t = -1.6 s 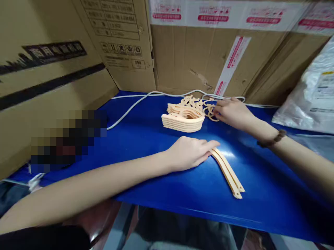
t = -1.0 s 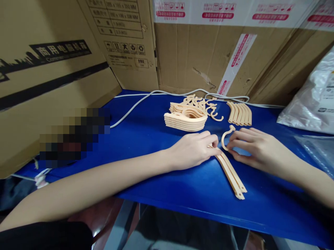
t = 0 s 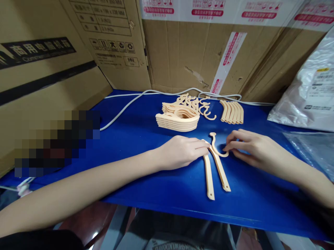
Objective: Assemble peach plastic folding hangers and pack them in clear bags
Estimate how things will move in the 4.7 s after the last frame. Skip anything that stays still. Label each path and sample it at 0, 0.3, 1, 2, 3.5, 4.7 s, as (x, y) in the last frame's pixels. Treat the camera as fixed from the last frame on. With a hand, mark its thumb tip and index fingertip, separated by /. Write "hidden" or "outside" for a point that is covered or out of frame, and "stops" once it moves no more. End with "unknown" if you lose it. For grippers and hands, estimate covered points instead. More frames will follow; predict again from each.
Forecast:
peach plastic hanger arm: (208, 172) (202, 175) (194, 171) (193, 167) (184, 175) (181, 171)
peach plastic hanger arm: (219, 165) (220, 165) (220, 167) (228, 164) (230, 149) (221, 141)
peach plastic hanger hook: (214, 147) (217, 148) (230, 144) (232, 141) (249, 134) (227, 130)
left hand: (201, 152)/(207, 151) (202, 152)/(207, 152) (206, 148)/(209, 144) (205, 153)/(204, 147) (200, 164)/(201, 155) (198, 168)/(194, 162)
right hand: (231, 149)/(226, 153) (226, 144)/(210, 140) (228, 138)/(226, 137) (215, 149)/(221, 147) (233, 138)/(242, 137) (214, 142)/(224, 136)

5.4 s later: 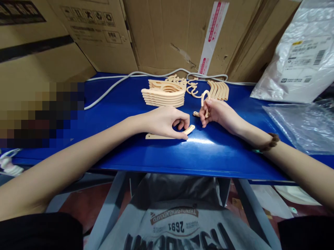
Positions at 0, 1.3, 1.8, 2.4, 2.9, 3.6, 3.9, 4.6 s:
peach plastic hanger arm: (170, 137) (188, 122) (185, 115) (187, 118) (188, 118) (184, 119) stops
peach plastic hanger arm: (210, 117) (210, 117) (210, 117) (210, 117) (210, 117) (210, 117) (210, 117) (215, 112)
peach plastic hanger hook: (205, 99) (213, 99) (221, 98) (212, 103) (211, 104) (213, 102) (217, 100) (203, 97)
left hand: (188, 137)/(183, 132) (195, 120)/(197, 121) (193, 116)/(197, 116) (193, 120)/(201, 112) (196, 119)/(206, 112) (200, 119)/(206, 113) (200, 121)/(203, 115) (200, 117)/(198, 117)
right hand: (202, 100)/(206, 108) (206, 108)/(211, 109) (210, 103)/(220, 106) (207, 109)/(203, 93) (207, 110)/(199, 95) (209, 107)/(202, 96) (208, 109)/(204, 94) (208, 114)/(207, 114)

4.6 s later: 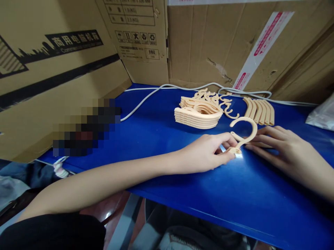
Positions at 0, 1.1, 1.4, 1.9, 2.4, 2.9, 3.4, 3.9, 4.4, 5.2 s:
peach plastic hanger arm: (217, 151) (220, 155) (221, 158) (221, 158) (215, 159) (214, 159) (205, 153) (209, 156) (208, 155) (248, 171)
peach plastic hanger arm: (257, 144) (261, 152) (262, 155) (261, 154) (257, 158) (254, 162) (254, 164) (262, 160) (267, 148) (266, 134)
peach plastic hanger hook: (249, 131) (252, 125) (253, 126) (255, 126) (245, 129) (246, 132) (244, 134) (252, 147) (253, 141) (262, 140)
left hand: (243, 155)/(238, 153) (251, 147)/(243, 149) (254, 151)/(246, 150) (259, 153)/(246, 150) (254, 153)/(239, 151) (248, 155)/(235, 154) (238, 153)/(236, 157) (241, 162)/(236, 156) (238, 162)/(231, 158) (243, 169)/(231, 162)

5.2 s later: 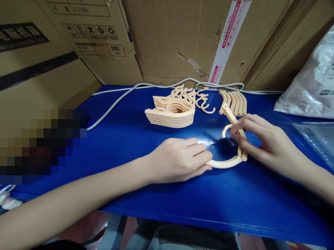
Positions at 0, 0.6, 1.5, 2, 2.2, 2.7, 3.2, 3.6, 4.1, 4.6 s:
peach plastic hanger arm: (219, 165) (222, 159) (214, 157) (220, 153) (234, 152) (230, 152) (226, 153) (223, 154) stops
peach plastic hanger arm: (235, 125) (227, 129) (224, 132) (236, 123) (249, 131) (237, 122) (237, 120) (235, 122) (232, 124) (228, 126)
peach plastic hanger hook: (232, 132) (226, 134) (221, 136) (230, 130) (231, 130) (232, 129) (233, 129) (230, 130) (228, 131) (225, 133)
small peach hanger clip extension: hidden hidden (176, 90) (206, 24) (253, 112) (199, 147) (202, 146) (202, 149) (200, 150) (198, 153)
left hand: (213, 164)/(205, 158) (208, 141)/(207, 135) (179, 87)/(175, 87) (201, 30)/(209, 16) (236, 115)/(239, 107) (201, 150)/(196, 151) (203, 150)/(199, 150) (209, 159)/(197, 148) (208, 159)/(191, 149) (208, 158)/(189, 150)
right hand: (234, 137)/(232, 140) (226, 135)/(224, 129) (213, 161)/(213, 156) (216, 157)/(213, 152) (220, 154)/(218, 155) (220, 156)/(217, 150) (222, 156)/(211, 146) (222, 156)/(208, 145) (221, 157)/(208, 149) (221, 157)/(211, 150)

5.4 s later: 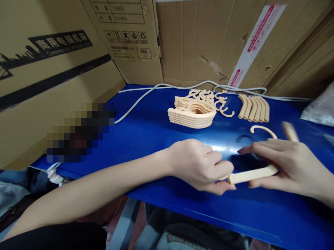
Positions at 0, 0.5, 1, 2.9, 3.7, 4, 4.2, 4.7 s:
peach plastic hanger arm: (256, 174) (261, 190) (272, 191) (206, 157) (209, 137) (212, 137) (209, 137) (208, 137)
peach plastic hanger arm: (290, 135) (265, 134) (261, 127) hidden (216, 165) (220, 166) stops
peach plastic hanger hook: (264, 130) (253, 134) (256, 127) (219, 156) (210, 151) hidden hidden hidden
small peach hanger clip extension: (223, 178) (220, 198) (231, 200) (219, 149) (218, 141) (221, 142) (221, 141) hidden
left hand: (236, 182)/(212, 169) (241, 213)/(206, 183) (224, 196)/(217, 190) (222, 158)/(219, 148) (210, 140)/(208, 140) (219, 149)/(220, 146) (235, 170)/(234, 165) (231, 175)/(230, 166)
right hand: (246, 180)/(241, 155) (258, 143)/(250, 140) (261, 142)/(252, 131) unknown

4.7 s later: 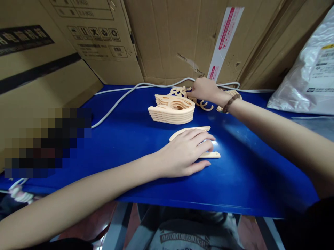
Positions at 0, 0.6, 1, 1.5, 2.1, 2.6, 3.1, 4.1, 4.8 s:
peach plastic hanger arm: (189, 130) (189, 129) (189, 128) (187, 126) (187, 127) (187, 127) (194, 131) (194, 129) (197, 133)
peach plastic hanger arm: (201, 156) (203, 155) (204, 149) (203, 145) (202, 146) (201, 148) (210, 161) (212, 169) (209, 174)
small peach hanger clip extension: (189, 90) (233, 108) (227, 129) (227, 137) (225, 142) (226, 145) (238, 157) (226, 150) (219, 168)
left hand: (210, 162)/(210, 153) (212, 155)/(212, 149) (212, 150)/(209, 147) (211, 146)/(206, 144) (209, 145)/(205, 145) (209, 148)/(206, 147) (212, 155)/(207, 153) (207, 148)/(213, 141) (210, 146)/(211, 138)
right hand: (185, 94)/(193, 93) (227, 100)/(231, 106) (223, 132)/(228, 136) (219, 142)/(227, 148) (218, 142)/(224, 143) (218, 146)/(216, 145) (224, 164)/(226, 167) (227, 167)/(229, 153) (226, 176)/(223, 178)

